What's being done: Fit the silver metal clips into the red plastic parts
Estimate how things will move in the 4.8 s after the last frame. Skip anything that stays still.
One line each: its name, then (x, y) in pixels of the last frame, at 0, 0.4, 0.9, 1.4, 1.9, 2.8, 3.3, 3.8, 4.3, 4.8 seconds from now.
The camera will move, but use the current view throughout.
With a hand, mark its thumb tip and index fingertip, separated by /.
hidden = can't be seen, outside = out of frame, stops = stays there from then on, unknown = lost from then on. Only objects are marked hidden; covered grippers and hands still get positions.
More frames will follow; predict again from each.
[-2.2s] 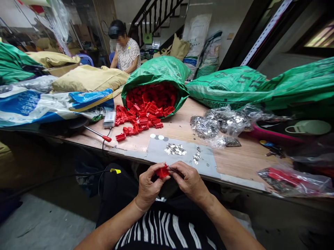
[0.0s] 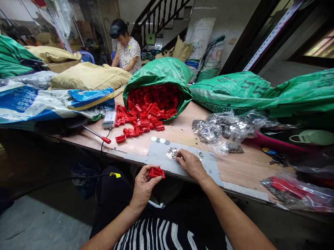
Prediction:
red plastic part: (157, 173) (158, 169) (162, 172) (167, 176) (161, 165) stops
small yellow-handled screwdriver: hidden hidden hidden (179, 177) (175, 167) (168, 169) (169, 169) (169, 169) (173, 169) (169, 170)
silver metal clip: (175, 156) (169, 169) (166, 175) hidden hidden hidden hidden hidden hidden hidden
left hand: (161, 176)/(156, 167) (161, 172)/(157, 160) (164, 174)/(163, 161) (171, 183)/(168, 167) (166, 171)/(165, 162) (165, 170)/(166, 161) (165, 169)/(166, 160) (165, 170)/(166, 161) (165, 171)/(165, 162) (164, 172)/(165, 164)
right hand: (178, 157)/(177, 157) (170, 167)/(170, 169) (167, 180)/(166, 180) (170, 180)/(177, 179) (174, 168)/(169, 164) (170, 170)/(165, 169) (172, 170)/(167, 169) (171, 170)/(167, 170) (173, 170)/(169, 170) (170, 172)/(166, 170)

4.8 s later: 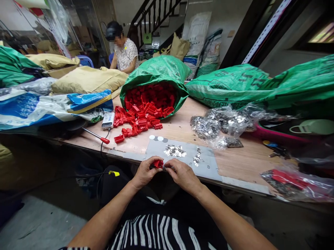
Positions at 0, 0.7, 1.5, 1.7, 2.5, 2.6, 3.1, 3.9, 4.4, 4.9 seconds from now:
red plastic part: (159, 164) (160, 164) (156, 171) (157, 171) (158, 172) (159, 171) (158, 175) hidden hidden hidden
red plastic part: hidden hidden hidden hidden hidden hidden hidden hidden (145, 127) (159, 179)
left hand: (162, 169)/(163, 161) (164, 169)/(166, 160) (152, 163)/(158, 165) (152, 164)/(158, 165) (154, 165)/(157, 167) (154, 165)/(157, 167) (154, 169)/(155, 172) (151, 179)/(150, 174) (151, 179)/(151, 176) (160, 179)/(161, 174)
right hand: (168, 168)/(164, 167) (169, 168)/(165, 168) (162, 175)/(157, 166) (163, 175)/(157, 167) (163, 170)/(158, 169) (161, 174)/(159, 170) (160, 179)/(162, 172) (150, 136)/(148, 128) (146, 133)/(144, 130) (160, 186)/(159, 182)

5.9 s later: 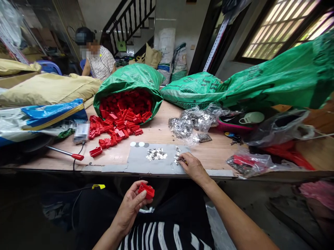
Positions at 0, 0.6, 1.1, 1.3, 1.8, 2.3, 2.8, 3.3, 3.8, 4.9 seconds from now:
red plastic part: (147, 191) (149, 188) (147, 180) (147, 179) (147, 183) (149, 182) (148, 183) (147, 184) (148, 184) (150, 190)
small yellow-handled screwdriver: hidden hidden hidden (168, 173) (161, 179) (164, 174) (162, 177) (162, 175) (162, 178) (162, 182)
silver metal clip: (177, 160) (183, 162) (176, 163) (158, 175) (152, 178) hidden hidden hidden hidden hidden
left hand: (147, 189)/(147, 182) (150, 191)/(147, 183) (149, 185)/(147, 175) (149, 185)/(147, 174) (148, 187)/(149, 175) (149, 187)/(150, 174) (148, 187)/(151, 174) (147, 188)/(149, 176) (146, 188)/(150, 177) (153, 194)/(153, 183)
right hand: (180, 160)/(179, 160) (186, 163)/(184, 162) (177, 165)/(178, 165) (162, 174)/(162, 174) (155, 178)/(152, 181) (156, 175)/(158, 177) (155, 177)/(156, 181) (156, 176)/(158, 180) (157, 179)/(159, 182) (154, 187)/(160, 185)

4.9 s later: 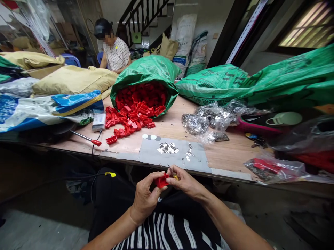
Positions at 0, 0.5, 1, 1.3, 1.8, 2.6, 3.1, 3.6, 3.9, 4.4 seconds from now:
red plastic part: (162, 181) (163, 183) (152, 171) (152, 171) (152, 170) (155, 166) (155, 165) (158, 168) (152, 161) (153, 159)
small yellow-handled screwdriver: (174, 175) (172, 178) hidden hidden hidden hidden (169, 168) (172, 167) (169, 164) (161, 163)
silver metal clip: hidden hidden hidden (168, 150) (171, 148) (169, 151) (161, 166) hidden hidden hidden
left hand: (164, 185)/(165, 175) (164, 188)/(163, 177) (152, 174)/(150, 164) (153, 174)/(151, 164) (151, 170)/(151, 158) (153, 166)/(153, 155) (155, 165)/(154, 154) (159, 169)/(158, 158) (158, 166)/(155, 157) (157, 163)/(159, 153)
right hand: (166, 179)/(171, 178) (168, 183)/(170, 180) (173, 152)/(171, 152) (170, 152)/(169, 152) (171, 148)/(172, 149) (171, 153)/(169, 153) (165, 169)/(162, 172) (167, 170)/(165, 167) (168, 165)/(162, 161) (163, 163)/(159, 163)

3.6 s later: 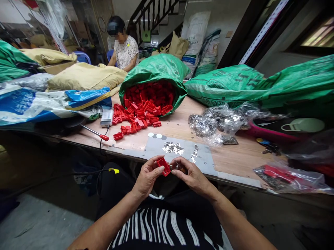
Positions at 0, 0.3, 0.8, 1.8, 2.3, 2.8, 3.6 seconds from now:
red plastic part: (163, 166) (158, 159) (159, 157) (159, 157) (154, 159) (158, 165) (153, 176)
small yellow-handled screwdriver: (177, 167) (174, 163) (167, 162) (170, 163) (172, 163) hidden hidden
left hand: (164, 167)/(164, 156) (163, 165)/(161, 155) (162, 162)/(165, 152) (163, 162)/(164, 153) (157, 157)/(156, 155) (154, 159)/(159, 161) (152, 169)/(152, 171)
right hand: (172, 169)/(170, 166) (173, 164)/(168, 160) (168, 162)/(164, 162) (167, 162)/(163, 163) (171, 165)/(166, 159) (166, 169)/(159, 160) (168, 159)/(163, 157)

